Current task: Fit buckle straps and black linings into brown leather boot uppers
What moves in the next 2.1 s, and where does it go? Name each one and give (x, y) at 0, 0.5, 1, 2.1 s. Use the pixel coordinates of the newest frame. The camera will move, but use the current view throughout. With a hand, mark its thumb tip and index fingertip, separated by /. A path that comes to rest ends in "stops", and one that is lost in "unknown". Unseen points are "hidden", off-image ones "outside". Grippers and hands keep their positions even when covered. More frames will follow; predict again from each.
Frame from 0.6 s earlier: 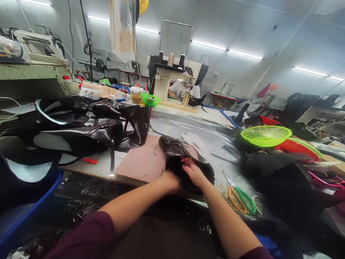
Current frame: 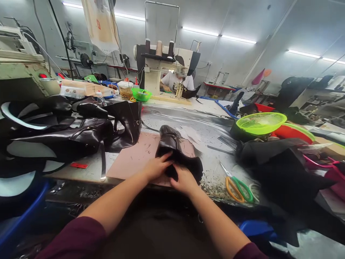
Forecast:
left hand: (164, 167)/(170, 161) (165, 160)/(166, 160) (158, 164)/(166, 162) (177, 173)/(184, 161)
right hand: (172, 178)/(172, 163) (175, 173)/(172, 161) (179, 179)/(171, 172) (185, 178)/(183, 169)

